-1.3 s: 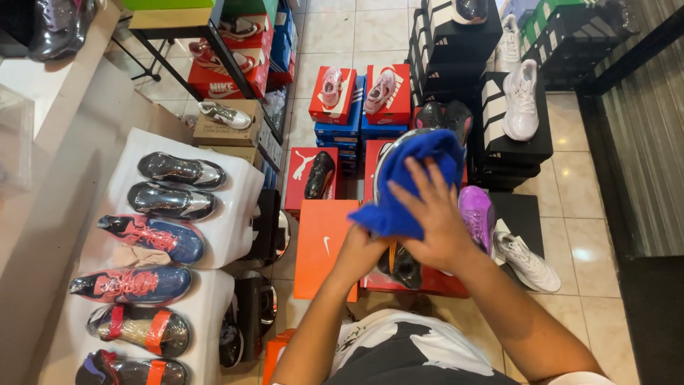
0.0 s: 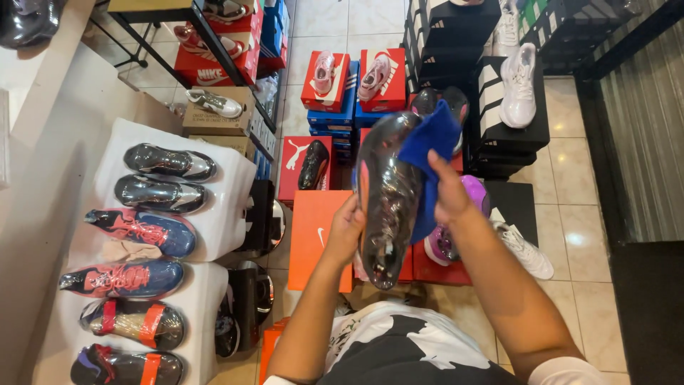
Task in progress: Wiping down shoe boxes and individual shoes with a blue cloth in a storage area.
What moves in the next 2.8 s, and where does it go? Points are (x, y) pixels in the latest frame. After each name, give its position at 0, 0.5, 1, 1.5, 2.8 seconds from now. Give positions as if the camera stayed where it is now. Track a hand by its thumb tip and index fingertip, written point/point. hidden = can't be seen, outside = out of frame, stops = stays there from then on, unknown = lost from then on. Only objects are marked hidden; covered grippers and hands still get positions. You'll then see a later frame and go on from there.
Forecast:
blue cloth: (431, 155) (438, 178) (390, 202) (394, 231) (419, 251)
plastic-wrapped black sneaker with white sole: (389, 198) (395, 164) (345, 187) (348, 165) (393, 236)
left hand: (366, 208)/(375, 187) (392, 246)/(363, 185) (339, 233)/(316, 198) (341, 228)/(323, 193) (394, 269)/(390, 249)
right hand: (425, 155)/(414, 151) (422, 182)/(414, 169) (403, 208)/(406, 202) (378, 261)/(395, 207) (416, 258)/(428, 246)

